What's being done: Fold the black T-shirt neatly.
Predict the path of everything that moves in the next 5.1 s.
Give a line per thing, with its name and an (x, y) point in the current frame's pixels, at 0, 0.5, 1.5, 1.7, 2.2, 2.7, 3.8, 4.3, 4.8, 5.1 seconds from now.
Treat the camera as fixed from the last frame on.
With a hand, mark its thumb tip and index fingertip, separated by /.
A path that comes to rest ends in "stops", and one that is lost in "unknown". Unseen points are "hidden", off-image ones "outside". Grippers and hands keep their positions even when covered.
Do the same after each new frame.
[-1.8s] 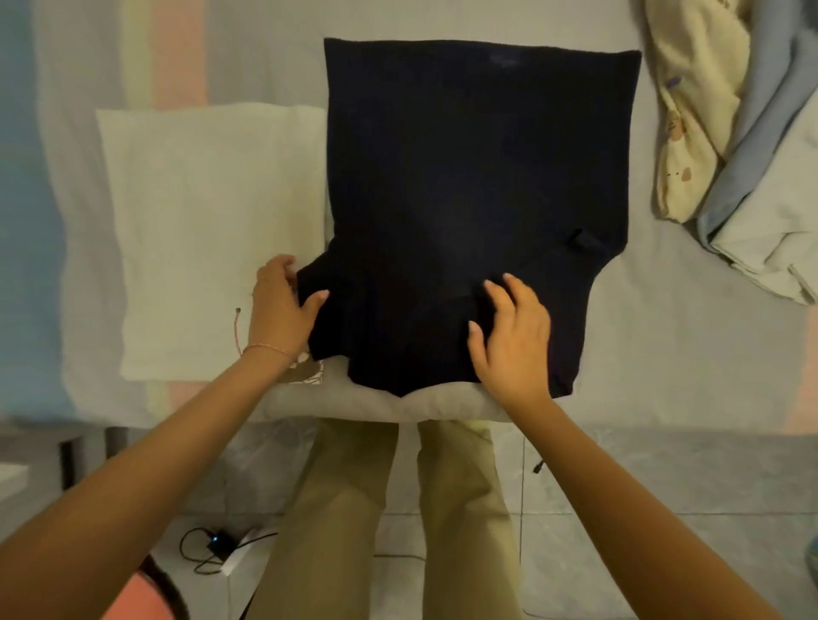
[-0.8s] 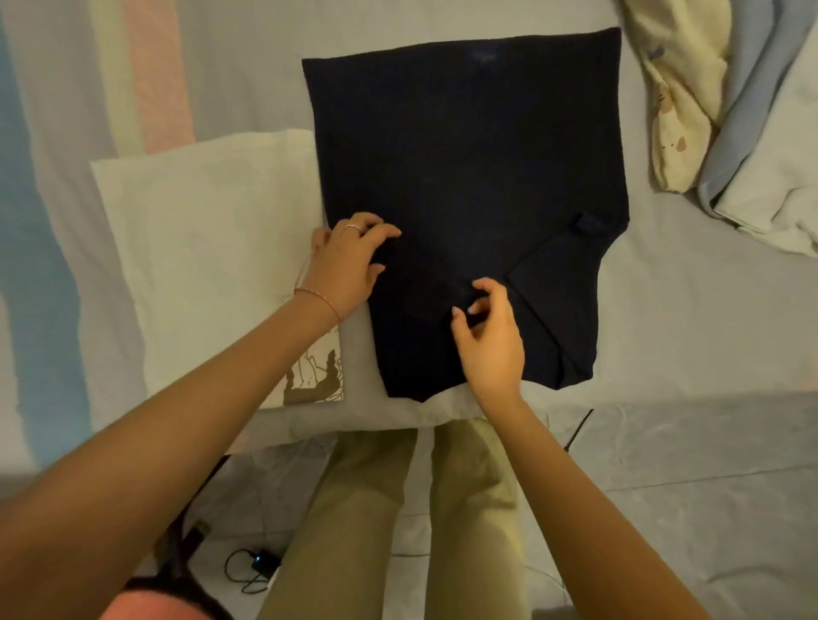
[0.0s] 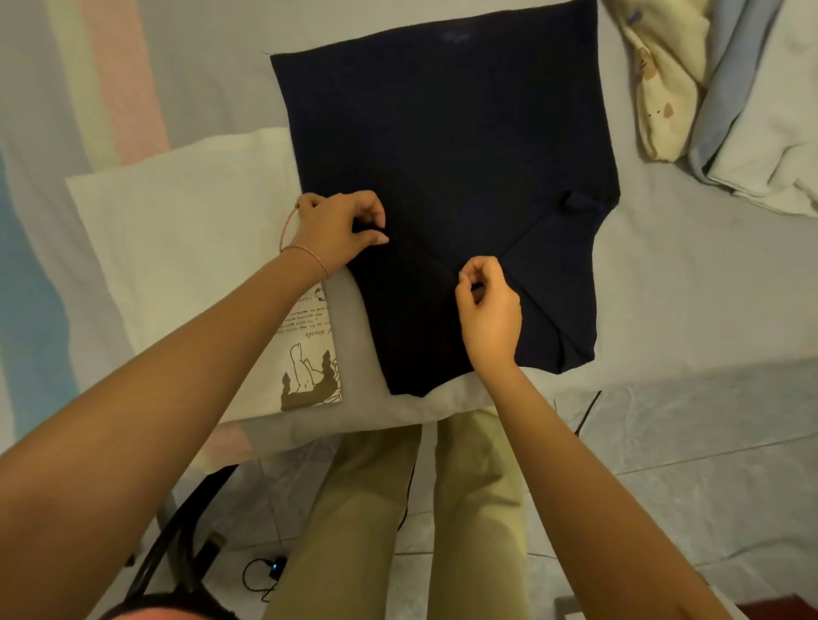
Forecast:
black T-shirt: (454, 198) (454, 204) (477, 276) (469, 258) (473, 255) (469, 253) (379, 257) (377, 270) (358, 284) (147, 296)
left hand: (387, 232)/(382, 221) (398, 417)/(398, 331) (367, 308)/(368, 300) (362, 222)/(372, 219) (354, 211)/(349, 221) (365, 321)/(357, 279) (361, 295)/(346, 283) (340, 309)/(319, 298) (358, 313)/(365, 300) (183, 342)/(238, 309)
right hand: (467, 276)/(464, 277) (542, 376)/(571, 318) (602, 293)/(580, 283) (584, 208)/(579, 194) (587, 175)/(584, 189) (566, 287)/(574, 248) (399, 285)/(419, 250) (437, 303)/(453, 274) (392, 287)/(390, 258) (273, 266)/(266, 229)

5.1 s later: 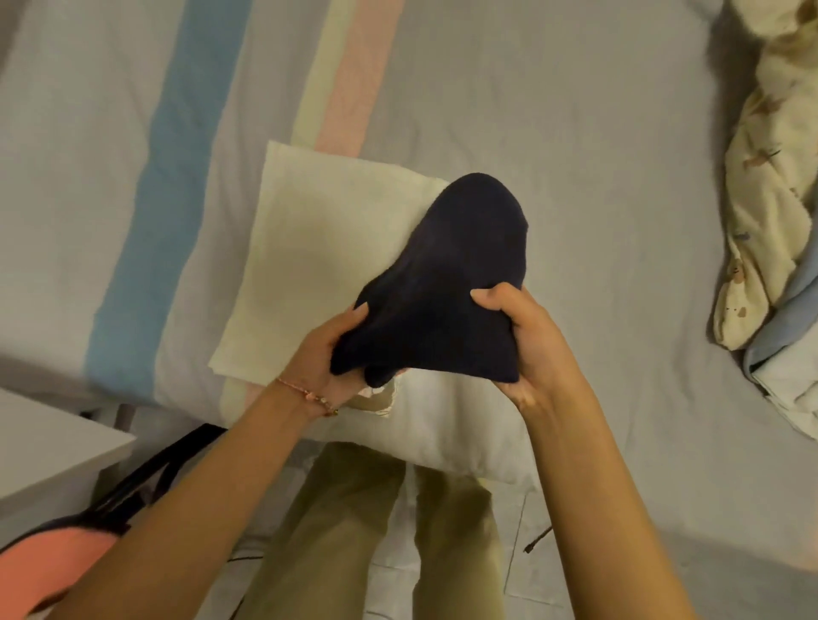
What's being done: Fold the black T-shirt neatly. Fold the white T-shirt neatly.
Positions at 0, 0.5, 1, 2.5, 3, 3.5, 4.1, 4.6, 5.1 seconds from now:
black T-shirt: (447, 291) (365, 290) (350, 312) (341, 307) stops
white T-shirt with pink lettering: (792, 381) (792, 381) (792, 381) (792, 381) (792, 381) (792, 381) outside outside hidden
left hand: (381, 320)/(401, 309) (290, 314)/(272, 304) (269, 353)/(255, 352) (332, 257)/(329, 217) (337, 304)/(331, 260) (486, 349)/(492, 282) (632, 390)/(646, 278) (761, 317)/(729, 350) unknown
right hand: (471, 296)/(459, 263) (378, 345)/(392, 330) (378, 357)/(388, 342) (365, 270)/(365, 233) (341, 335)/(358, 294) (533, 368)/(546, 335) (810, 344)/outside outside unknown

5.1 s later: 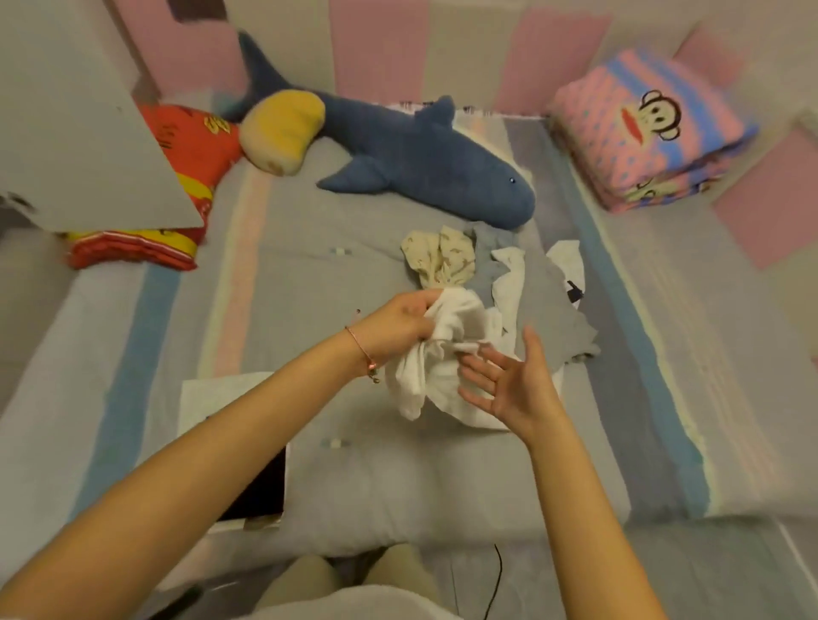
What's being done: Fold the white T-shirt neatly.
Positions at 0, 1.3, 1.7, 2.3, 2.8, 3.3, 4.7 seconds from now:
white T-shirt with pink lettering: (447, 358) (198, 341) (168, 530) (229, 515) (125, 504) (227, 553) (349, 495)
left hand: (441, 338)/(470, 315) (245, 138)/(243, 161) (312, 318)/(290, 223) (270, 317)/(278, 304) (244, 282)/(259, 265) (285, 344)/(271, 273) (151, 248)/(177, 259)
right hand: (521, 321)/(468, 347) (529, 77)/(489, 56) (305, 297)/(278, 284) (376, 288)/(418, 214) (298, 315)/(250, 285) (230, 367)/(268, 317) (645, 228)/(610, 211)

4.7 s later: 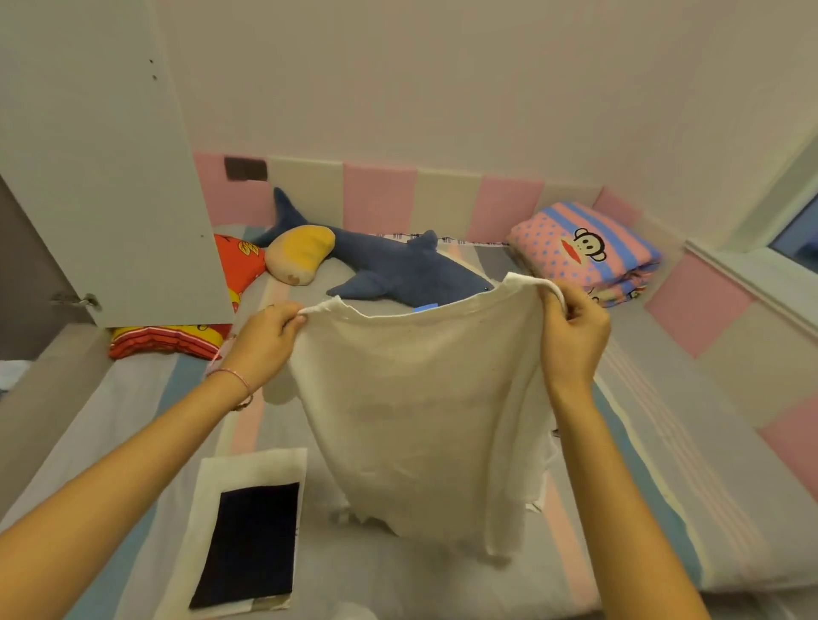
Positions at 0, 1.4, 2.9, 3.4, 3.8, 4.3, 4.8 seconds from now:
white T-shirt with pink lettering: (428, 415) (474, 371) (424, 386) (445, 392) (449, 390) (443, 400) (414, 440)
left hand: (301, 310)/(307, 318) (414, 363)/(424, 352) (334, 367)/(326, 369) (341, 372)/(336, 372) (349, 355)/(350, 349) (333, 357)/(340, 363) (375, 378)/(376, 371)
right hand: (551, 290)/(535, 282) (474, 226)/(470, 220) (503, 233)/(499, 234) (542, 239)/(531, 243) (585, 252)/(567, 257) (578, 258)/(567, 261) (498, 403)/(492, 382)

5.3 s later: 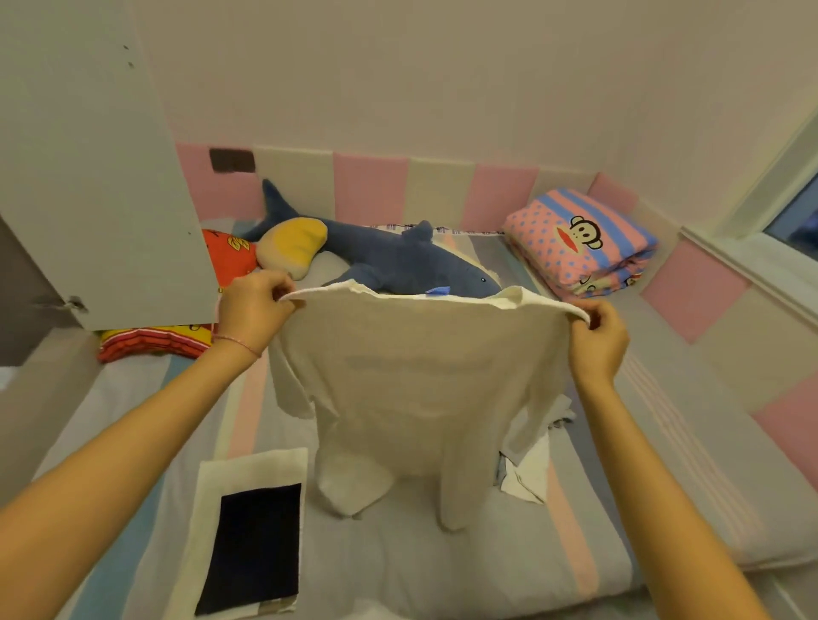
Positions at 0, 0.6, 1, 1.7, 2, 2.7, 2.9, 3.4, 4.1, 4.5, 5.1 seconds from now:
white T-shirt with pink lettering: (419, 390) (402, 450) (407, 462) (389, 286) (370, 369) (354, 489) (353, 495) (361, 533) (361, 533) (361, 533) (359, 493)
left hand: (297, 297)/(293, 298) (292, 411)/(297, 420) (286, 404)/(287, 395) (219, 214)/(230, 219) (215, 401)/(237, 400) (215, 616)/outside outside (322, 508)/(329, 487) (337, 408)/(326, 378) (336, 408)/(327, 378) (291, 384)/(286, 381)
right hand: (579, 321)/(569, 308) (478, 438)/(485, 445) (521, 390)/(529, 386) (543, 262)/(548, 256) (502, 394)/(499, 394) (477, 588)/(474, 589) (467, 602)/(465, 609) (362, 500)/(363, 482) (388, 379)/(399, 365) (378, 374)/(387, 360) (332, 390)/(333, 376)

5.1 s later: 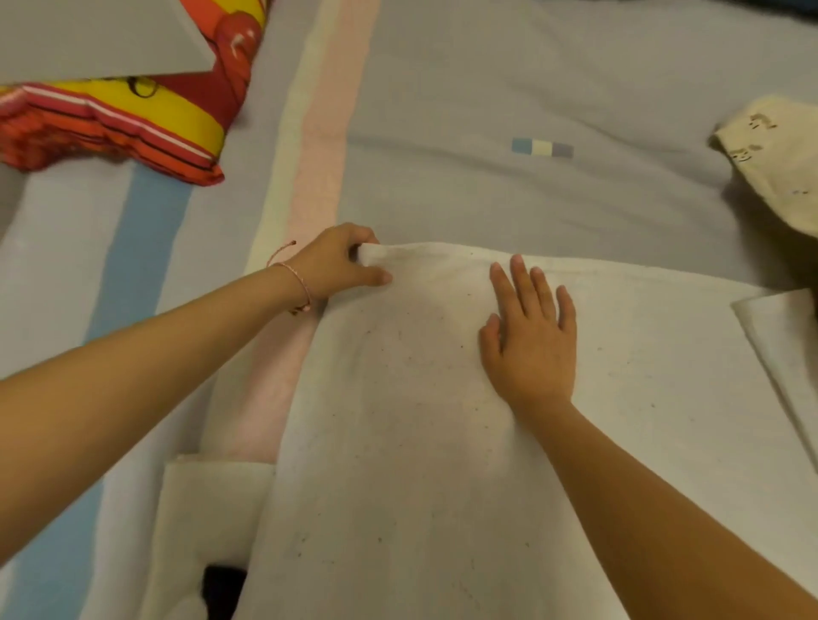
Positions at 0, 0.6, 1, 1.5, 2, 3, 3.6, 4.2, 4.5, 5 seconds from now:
white T-shirt with pink lettering: (511, 473) (498, 467) (497, 474) (517, 529) (532, 521) (505, 558) (536, 589) outside outside (501, 552)
left hand: (388, 279)/(375, 265) (344, 237)/(339, 238) (449, 343)/(442, 277) (495, 385)/(452, 304) (572, 482)/(513, 349) outside outside outside outside outside
right hand: (496, 313)/(502, 267) (490, 308)/(496, 269) (490, 309)/(495, 265) (773, 376)/(779, 338) (773, 373)/outside outside outside outside outside outside

